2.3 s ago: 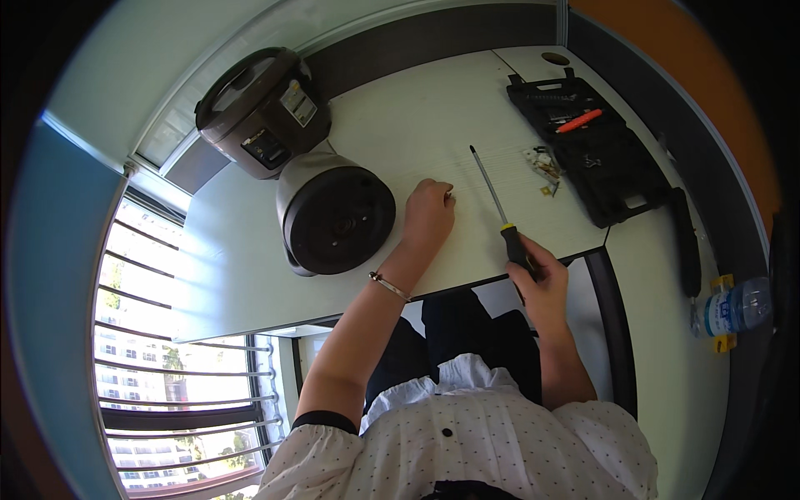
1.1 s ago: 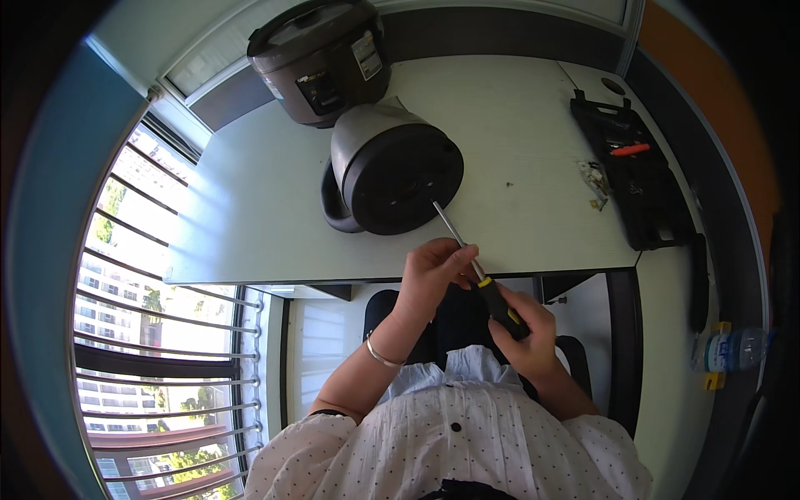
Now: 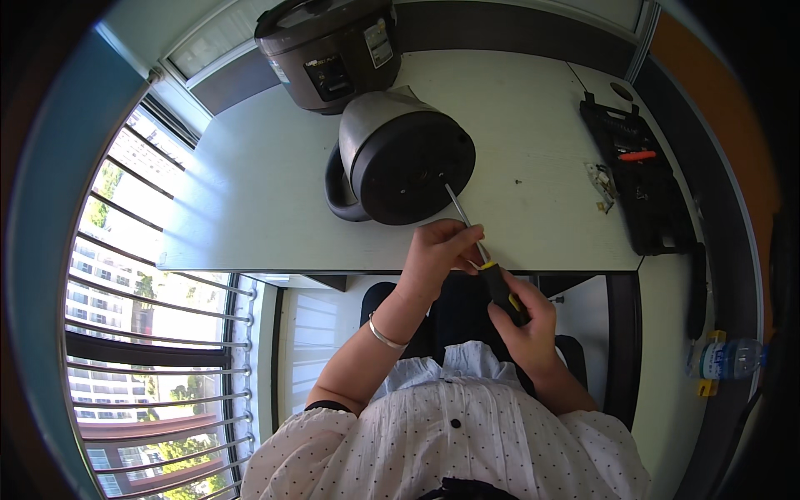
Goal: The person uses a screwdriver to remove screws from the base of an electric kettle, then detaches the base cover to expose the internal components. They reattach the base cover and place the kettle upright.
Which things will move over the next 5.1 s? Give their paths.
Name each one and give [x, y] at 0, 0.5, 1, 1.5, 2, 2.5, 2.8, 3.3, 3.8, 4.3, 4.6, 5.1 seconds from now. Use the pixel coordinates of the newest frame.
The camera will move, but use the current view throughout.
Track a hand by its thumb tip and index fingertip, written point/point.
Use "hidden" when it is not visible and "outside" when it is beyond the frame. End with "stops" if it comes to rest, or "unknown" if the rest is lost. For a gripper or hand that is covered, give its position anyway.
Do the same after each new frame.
black and yellow screwdriver: [488, 264] [490, 259] [505, 249] [504, 250] [491, 254] [489, 258] [487, 257] [492, 253] stops
left hand: [477, 226]/[479, 240] [474, 222]/[477, 232] [380, 199]/[336, 179] [360, 203]/[341, 190] [481, 216]/[483, 233] [470, 212]/[484, 227] [472, 215]/[472, 227] [469, 213]/[477, 221] stops
right hand: [494, 309]/[502, 269] [494, 313]/[500, 260] [522, 289]/[530, 247] [524, 295]/[524, 258] [509, 305]/[507, 267] [501, 319]/[506, 276] [500, 313]/[504, 274] [502, 317]/[507, 272] [507, 309]/[509, 268] [516, 310]/[519, 274] stops

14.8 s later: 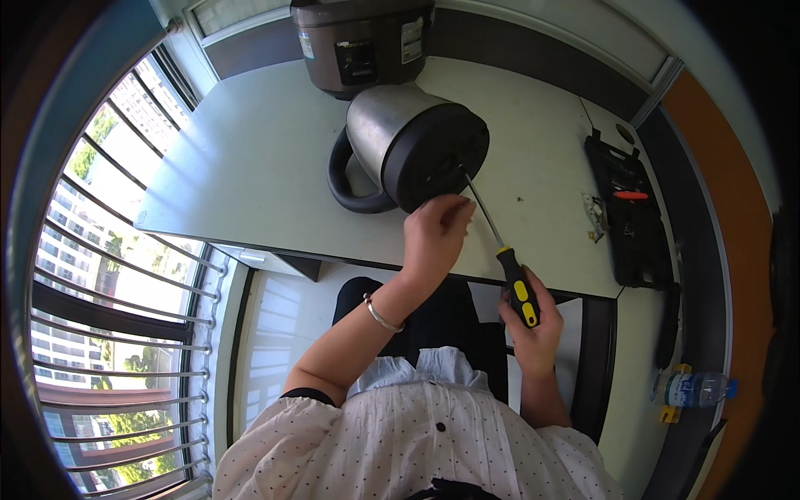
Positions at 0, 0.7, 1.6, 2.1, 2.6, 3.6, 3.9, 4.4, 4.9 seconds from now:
black and yellow screwdriver: [504, 250] [506, 256] [509, 280] [557, 260] [554, 260] [461, 269] stops
small metal screw: hidden hidden hidden [482, 221] [506, 200] stops
left hand: [472, 210]/[469, 207] [388, 171]/[372, 133] [439, 211]/[443, 198] [476, 224]/[476, 218] [493, 221]/[496, 205] [423, 207]/[433, 210] stops
right hand: [501, 306]/[521, 271] [525, 304]/[533, 274] [519, 326]/[534, 297] [547, 313]/[573, 284] [544, 311]/[569, 283] [474, 321]/[489, 290] [471, 320]/[486, 290] [467, 324]/[480, 290] [464, 326]/[477, 281]

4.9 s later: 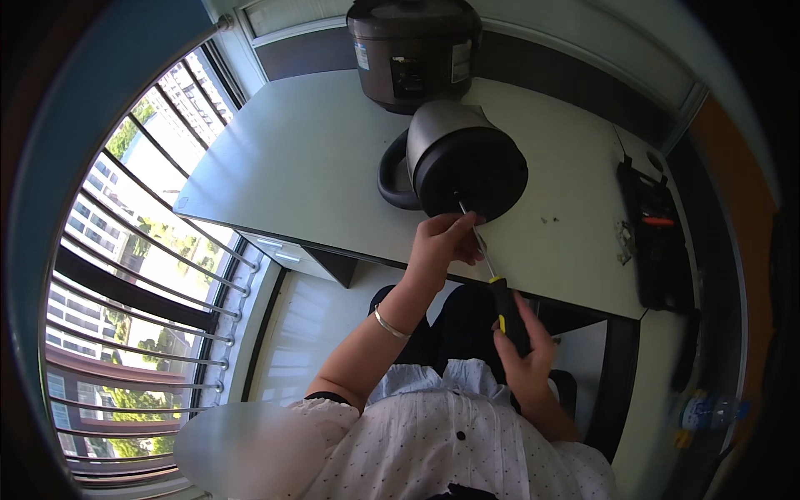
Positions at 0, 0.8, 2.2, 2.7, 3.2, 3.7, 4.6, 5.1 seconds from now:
black and yellow screwdriver: [495, 279] [490, 278] [486, 279] [485, 281] [490, 279] [497, 279] [513, 271] [509, 280]
left hand: [470, 214]/[480, 224] [473, 213]/[480, 229] [472, 210]/[474, 224] [471, 209]/[483, 221] [466, 211]/[472, 217] [441, 199]/[414, 160] [446, 203]/[419, 162] [446, 205]/[419, 165]
right hand: [498, 334]/[514, 292] [493, 332]/[493, 291] [488, 335]/[490, 290] [478, 327]/[497, 284] [486, 326]/[492, 284] [497, 321]/[508, 283] [517, 306]/[530, 278] [508, 310]/[524, 283]

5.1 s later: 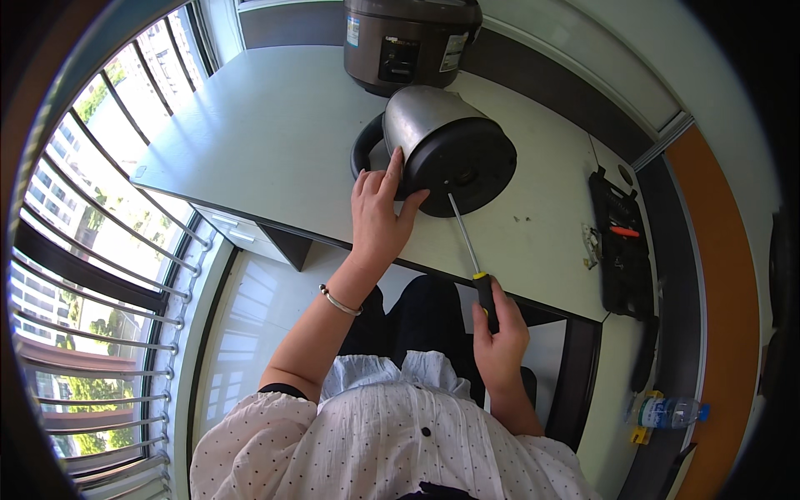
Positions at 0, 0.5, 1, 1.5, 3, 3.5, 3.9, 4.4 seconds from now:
black and yellow screwdriver: [480, 275] [479, 275] [475, 274] [486, 269] [504, 259] stops
left hand: [422, 194]/[399, 150] [423, 195]/[399, 150] [422, 193]/[401, 148] [421, 193]/[400, 149] [402, 187]/[404, 144] stops
right hand: [477, 305]/[495, 280] [476, 304]/[493, 278] [477, 312]/[483, 282] [486, 307]/[502, 275] [510, 280]/[518, 269] [512, 269]/[518, 257] [516, 266]/[519, 252] [508, 269]/[508, 255]

